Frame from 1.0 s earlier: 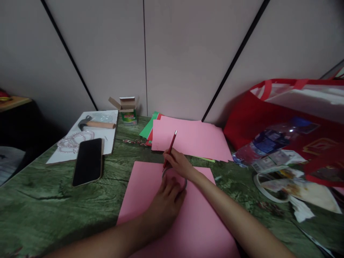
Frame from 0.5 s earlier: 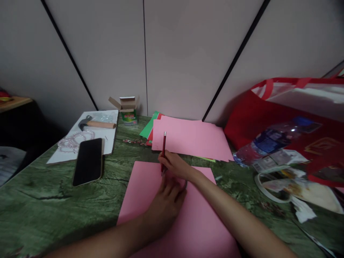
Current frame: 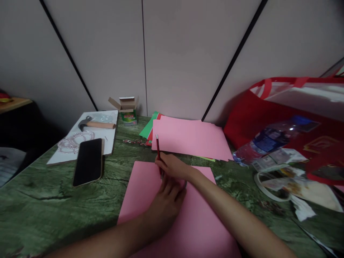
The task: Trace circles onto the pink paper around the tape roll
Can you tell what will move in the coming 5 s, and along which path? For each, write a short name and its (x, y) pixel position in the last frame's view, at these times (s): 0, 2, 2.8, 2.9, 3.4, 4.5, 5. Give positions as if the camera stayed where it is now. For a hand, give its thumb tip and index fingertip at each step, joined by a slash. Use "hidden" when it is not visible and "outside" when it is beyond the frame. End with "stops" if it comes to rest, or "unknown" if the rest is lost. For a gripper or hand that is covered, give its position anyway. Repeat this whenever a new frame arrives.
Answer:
red pencil: (159, 156) (196, 162) (196, 160) (202, 164) (217, 190) (156, 205) (167, 223)
left hand: (178, 200)/(187, 189) (173, 190)/(184, 188) (176, 187)/(182, 190) (174, 187)/(183, 189) (173, 186)/(182, 190) unknown
right hand: (156, 162)/(156, 164) (193, 159)/(192, 163) (189, 160)/(193, 160) (194, 164)/(197, 163) (206, 193)/(205, 190) (162, 204)/(156, 193) (172, 220)/(163, 210)

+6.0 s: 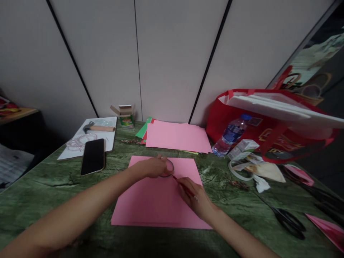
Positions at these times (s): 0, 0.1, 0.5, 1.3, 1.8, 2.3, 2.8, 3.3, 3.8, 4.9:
red pencil: (185, 187) (186, 185) (193, 170) (206, 176) (208, 177) (209, 177) (210, 176) (205, 148) (197, 144) (173, 151)
thin tape roll: (165, 168) (165, 168) (165, 168) (183, 166) (187, 170) stops
left hand: (159, 170)/(171, 175) (159, 170)/(170, 175) (160, 174)/(172, 176) (177, 179)/(180, 176) (185, 180)/(186, 178) (184, 179)/(185, 181) (185, 181)/(187, 179) (193, 178)/(192, 170) (194, 179)/(194, 170) (199, 184)/(197, 174)
right hand: (182, 187)/(175, 183) (183, 184)/(177, 181) (188, 170)/(183, 168) (199, 179)/(199, 169) (202, 177)/(201, 169) (202, 177)/(201, 169) (205, 174)/(203, 167) (209, 144)/(204, 148) (193, 142)/(193, 148) (173, 155)/(173, 158)

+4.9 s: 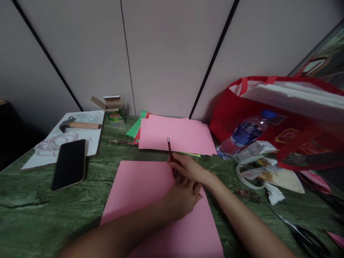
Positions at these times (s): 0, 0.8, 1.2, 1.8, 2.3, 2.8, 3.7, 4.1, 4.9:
red pencil: (171, 158) (186, 146) (201, 152) (217, 164) (220, 167) (229, 199) (207, 231) (187, 218) (216, 234)
left hand: (202, 197)/(200, 183) (202, 195)/(201, 179) (201, 196)/(201, 180) (198, 197)/(200, 179) (192, 182)/(189, 184) (187, 186)/(192, 182) (186, 184)/(192, 181) (188, 182)/(190, 180) (184, 183)/(191, 180)
right hand: (170, 163)/(171, 166) (182, 148)/(186, 154) (195, 153)/(195, 155) (211, 163)/(210, 163) (210, 167)/(209, 166) (215, 190)/(214, 190) (195, 219)/(187, 215) (186, 211)/(173, 197) (204, 219)/(196, 213)

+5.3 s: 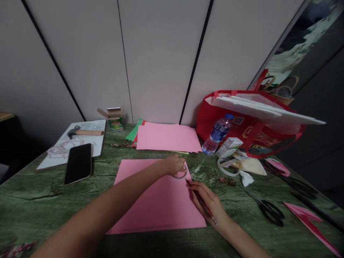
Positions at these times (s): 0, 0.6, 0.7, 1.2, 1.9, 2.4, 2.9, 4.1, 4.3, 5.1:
red pencil: (202, 201) (211, 215) (211, 215) (213, 214) (224, 196) (198, 166) (194, 164) (180, 165) (183, 164) (204, 172)
thin tape roll: (178, 170) (178, 169) (179, 169) (182, 188) (185, 197) stops
left hand: (176, 175)/(182, 173) (177, 178)/(175, 178) (177, 182)/(176, 179) (177, 197)/(178, 200) (185, 214)/(182, 212) (184, 215)/(184, 208) (187, 215)/(196, 206) (187, 215)/(196, 208) (189, 217)/(196, 207) (184, 203)/(189, 209)
right hand: (194, 193)/(188, 190) (198, 217)/(195, 204) (198, 225)/(196, 206) (198, 225)/(198, 206) (212, 188)/(207, 186) (188, 167)/(188, 172) (186, 166)/(186, 173) (174, 171)/(179, 177) (176, 169)/(181, 176) (196, 174)/(199, 182)

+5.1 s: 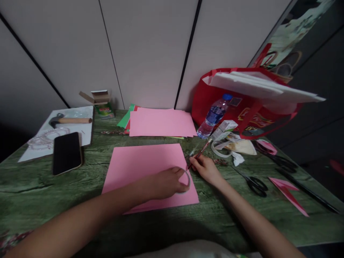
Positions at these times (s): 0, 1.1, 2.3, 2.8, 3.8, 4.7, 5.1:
red pencil: (198, 156) (220, 202) (199, 220) (215, 223) (178, 212) (213, 155) (165, 156)
left hand: (177, 185)/(182, 190) (181, 187)/(184, 191) (175, 188)/(187, 189) (176, 190)/(188, 189) (182, 186)/(186, 189) (182, 189)/(185, 188) (182, 192)/(187, 185)
right hand: (190, 158)/(192, 165) (201, 192)/(201, 195) (188, 211)/(185, 213) (203, 212)/(200, 214) (173, 204)/(168, 201) (201, 158)/(199, 157) (161, 159)/(163, 163)

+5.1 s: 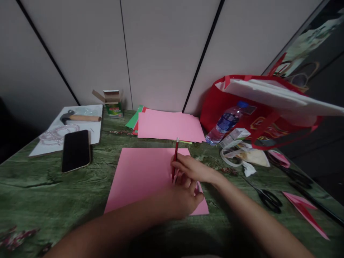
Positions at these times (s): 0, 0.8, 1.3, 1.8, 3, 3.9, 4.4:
red pencil: (175, 161) (190, 148) (207, 172) (198, 188) (202, 166) (159, 150) (162, 150)
thin tape roll: (188, 186) (187, 186) (187, 189) (159, 193) (163, 181) stops
left hand: (191, 200)/(196, 193) (193, 201)/(195, 194) (175, 203)/(178, 201) (139, 199)/(148, 203) (147, 189)/(155, 187) (163, 197)/(176, 192) (164, 195)/(175, 191)
right hand: (172, 163)/(173, 168) (186, 149)/(186, 153) (200, 172)/(195, 170) (190, 221)/(185, 180) (208, 162)/(188, 158) (155, 151)/(156, 156) (158, 151)/(160, 156)

